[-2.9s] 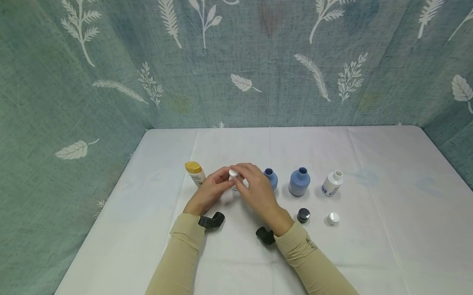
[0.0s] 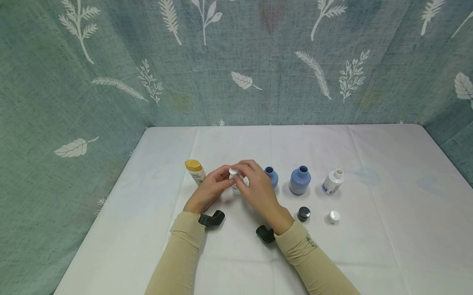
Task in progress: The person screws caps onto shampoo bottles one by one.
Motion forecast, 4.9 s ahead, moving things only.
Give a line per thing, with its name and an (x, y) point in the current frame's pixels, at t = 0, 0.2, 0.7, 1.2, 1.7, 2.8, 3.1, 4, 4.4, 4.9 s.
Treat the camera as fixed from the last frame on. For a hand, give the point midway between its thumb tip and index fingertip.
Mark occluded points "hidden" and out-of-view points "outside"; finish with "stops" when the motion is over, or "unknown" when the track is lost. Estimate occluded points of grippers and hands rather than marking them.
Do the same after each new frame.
left hand: (229, 176) (229, 176) (229, 176) (228, 176) (229, 176) (231, 174) (233, 169) (239, 146) (247, 149) (260, 157)
right hand: (225, 172) (225, 172) (225, 171) (225, 171) (224, 172) (222, 167) (229, 157) (250, 145) (254, 146) (273, 172)

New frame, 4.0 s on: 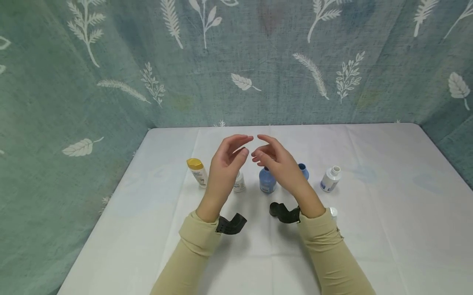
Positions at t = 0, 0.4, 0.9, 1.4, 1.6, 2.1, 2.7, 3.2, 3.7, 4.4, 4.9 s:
black bottle cap: (274, 209) (274, 209) (274, 209) (274, 209) (274, 209) (274, 209) (274, 208) (275, 207) (277, 196) (284, 179) (280, 161)
left hand: (238, 144) (246, 147) (259, 155) (261, 161) (261, 165) (261, 169) (265, 172) (265, 171) (261, 170) (260, 171) (260, 174)
right hand: (249, 144) (253, 144) (272, 169) (274, 188) (271, 192) (264, 198) (262, 208) (265, 209) (269, 195) (271, 177) (271, 157)

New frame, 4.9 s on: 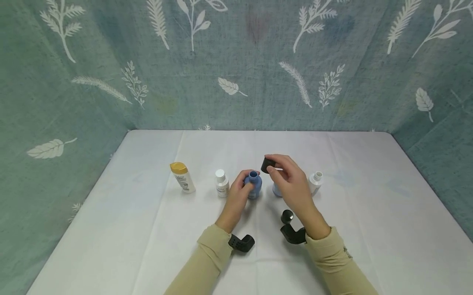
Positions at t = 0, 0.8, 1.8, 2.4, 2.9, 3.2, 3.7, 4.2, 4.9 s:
black bottle cap: (268, 166) (256, 172) stops
right hand: (258, 162) (247, 170) (246, 171) stops

